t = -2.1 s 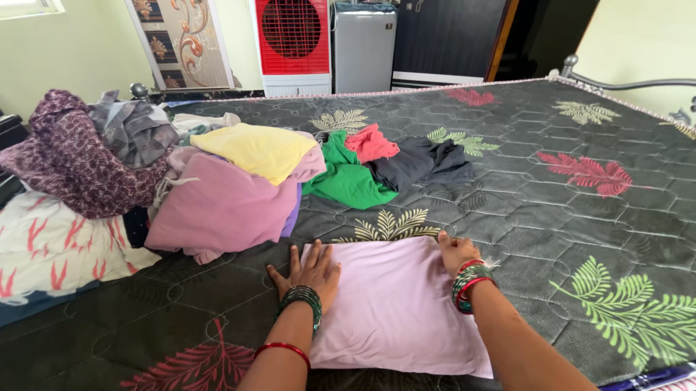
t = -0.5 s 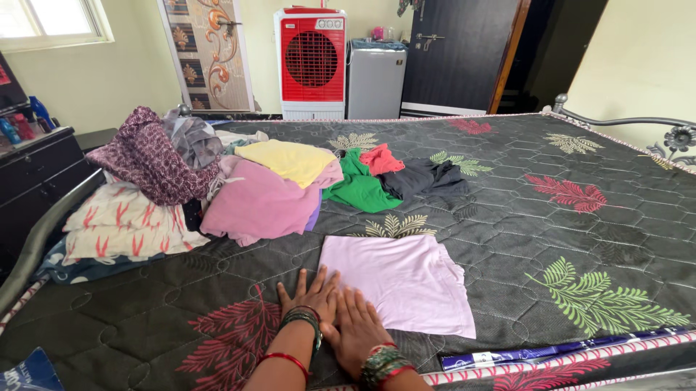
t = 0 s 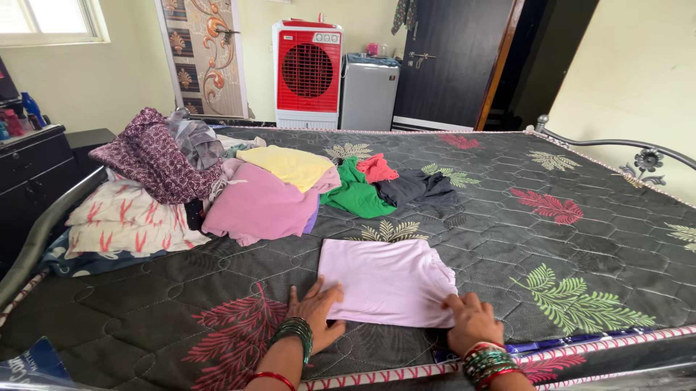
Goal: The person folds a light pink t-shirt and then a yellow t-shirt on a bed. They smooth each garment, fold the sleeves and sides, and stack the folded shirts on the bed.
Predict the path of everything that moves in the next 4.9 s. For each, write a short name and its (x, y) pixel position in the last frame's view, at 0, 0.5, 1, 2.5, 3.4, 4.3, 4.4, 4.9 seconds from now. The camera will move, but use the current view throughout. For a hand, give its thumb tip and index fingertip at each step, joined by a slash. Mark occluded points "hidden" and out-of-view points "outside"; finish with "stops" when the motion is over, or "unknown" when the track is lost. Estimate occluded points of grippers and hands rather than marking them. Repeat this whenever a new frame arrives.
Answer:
left hand: (339, 325)/(340, 298) (315, 316)/(321, 316) (346, 283)/(343, 266) (382, 276)/(361, 256) (347, 275)/(341, 246) (374, 320)/(344, 267) (372, 324)/(344, 270) (362, 340)/(333, 281)
right hand: (462, 335)/(449, 311) (469, 328)/(458, 329) (349, 293)/(361, 268) (417, 285)/(438, 270) (342, 260)/(347, 244) (385, 284)/(438, 264) (384, 292)/(435, 269) (395, 329)/(430, 281)

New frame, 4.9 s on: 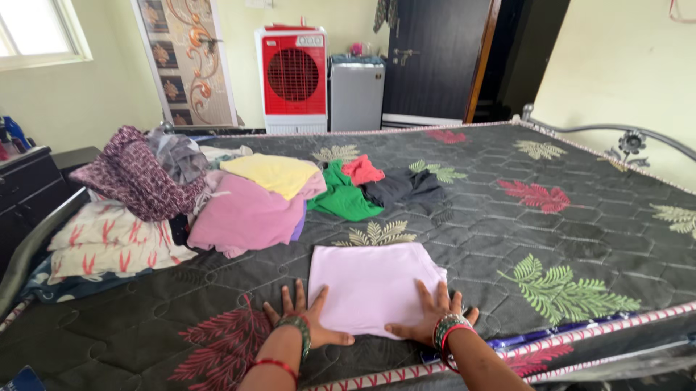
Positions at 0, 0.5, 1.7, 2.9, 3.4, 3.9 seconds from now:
light pink t-shirt: (373, 288) (365, 293) (363, 317) outside outside outside
left hand: (353, 343)/(322, 286) (314, 303)/(311, 299) (309, 290)/(309, 294) outside outside outside
right hand: (385, 330)/(418, 279) (403, 300)/(438, 286) (416, 279)/(434, 271) outside outside outside

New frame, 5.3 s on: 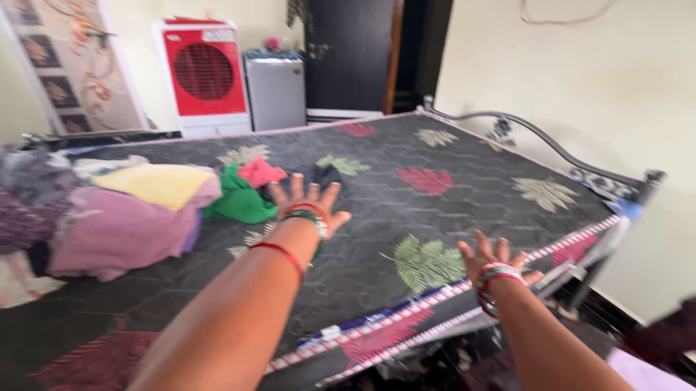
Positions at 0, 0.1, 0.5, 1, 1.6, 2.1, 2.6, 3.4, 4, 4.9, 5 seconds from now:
yellow t-shirt: (158, 184) (158, 184) (158, 184) (158, 184) (158, 177) (155, 196) (191, 196) (147, 186) (306, 235) (347, 288) (347, 286)
mauve pink garment: (120, 232) (120, 232) (120, 232) (120, 232) (120, 232) (120, 232) (120, 232) (120, 232) (120, 232) (149, 255) (145, 250)
left hand: (348, 216)/(334, 184) (300, 205)/(284, 173) (161, 198)/(139, 171) (181, 218)/(173, 196) (172, 197)/(167, 198) (143, 150)/(136, 152) (140, 47)/(137, 62) (12, 9)/(11, 17) (240, 168)/(243, 158) (185, 278)/(172, 271) (173, 254)/(161, 246)
right hand: (460, 246)/(481, 233) (417, 229)/(437, 214) (274, 223)/(289, 203) (236, 254)/(243, 240) (229, 242)/(237, 228) (222, 243)/(234, 220) (228, 177)/(218, 168) (265, 160)/(265, 166) (298, 104)/(295, 112) (318, 270)/(326, 258) (319, 273)/(326, 258)

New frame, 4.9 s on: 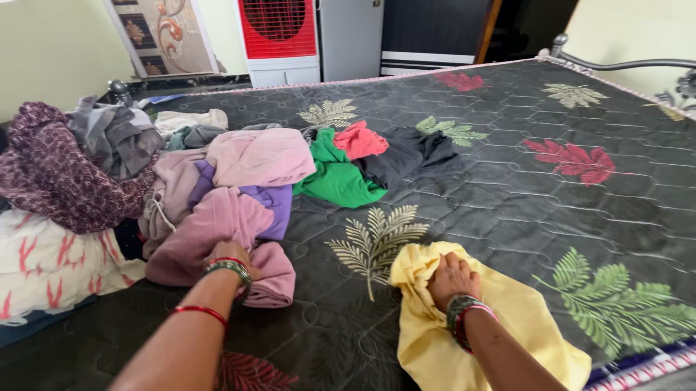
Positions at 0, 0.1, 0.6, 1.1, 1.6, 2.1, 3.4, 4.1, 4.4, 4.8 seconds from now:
yellow t-shirt: (489, 324) (487, 321) (482, 317) (457, 301) (362, 190) (396, 223) (399, 290) (352, 260) (313, 297) (221, 287)
mauve pink garment: (221, 244) (216, 236) (206, 174) (201, 180) stops
left hand: (264, 275)/(247, 262) (248, 242)/(233, 230) (294, 190)/(285, 188) (406, 245)/(400, 226) (27, 9)/(64, 36) unknown
right hand: (429, 278)/(437, 260) (430, 280)/(437, 258) (431, 269)/(436, 254) (440, 138)/(422, 152) (647, 11)/(625, 6) outside (303, 278)/(286, 245) (489, 74)/(521, 49) (523, 194)/(495, 136) outside

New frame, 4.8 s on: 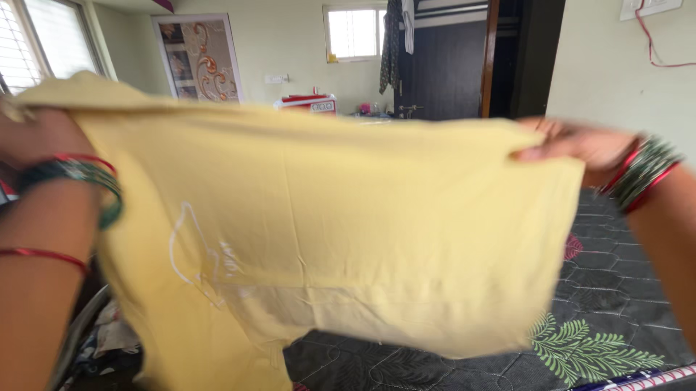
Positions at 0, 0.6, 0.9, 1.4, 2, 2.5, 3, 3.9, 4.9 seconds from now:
yellow t-shirt: (326, 234) (379, 314) (379, 346) (379, 346) (379, 356) (379, 353) (394, 360) (384, 347) (371, 327)
left hand: (45, 109)/(35, 99) (279, 242)/(247, 222) (321, 322)/(317, 302) (317, 337)/(305, 317) (249, 390)/(201, 385) (244, 355)/(245, 357) outside (229, 362)/(217, 365) (311, 311)/(307, 296)
right hand: (513, 159)/(484, 146) (468, 235)/(478, 215) (414, 300)/(420, 285) (413, 320)/(423, 301) (434, 370)/(439, 343) (480, 362)/(493, 353) (537, 384)/outside (502, 349)/(511, 347) (394, 294)/(398, 280)

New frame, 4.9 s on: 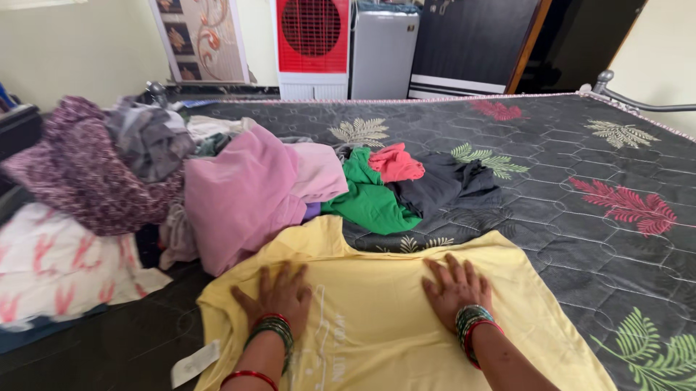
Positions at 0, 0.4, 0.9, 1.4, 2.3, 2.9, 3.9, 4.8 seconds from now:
yellow t-shirt: (386, 320) (387, 310) (400, 289) (398, 307) (398, 307) (401, 321) (402, 353) (402, 353)
left hand: (305, 293)/(301, 267) (291, 252)/(272, 219) (276, 214)/(261, 202) (319, 280)/(298, 232) outside/(178, 361) outside/(179, 382) (292, 390)/(252, 339) (289, 379)/(257, 329)
right hand: (424, 281)/(431, 258) (444, 249)/(454, 227) (505, 222)/(514, 216) (453, 262)/(472, 243) (553, 384)/(607, 367) (624, 383)/(605, 347) (533, 352)/(545, 321) (535, 338)/(561, 314)

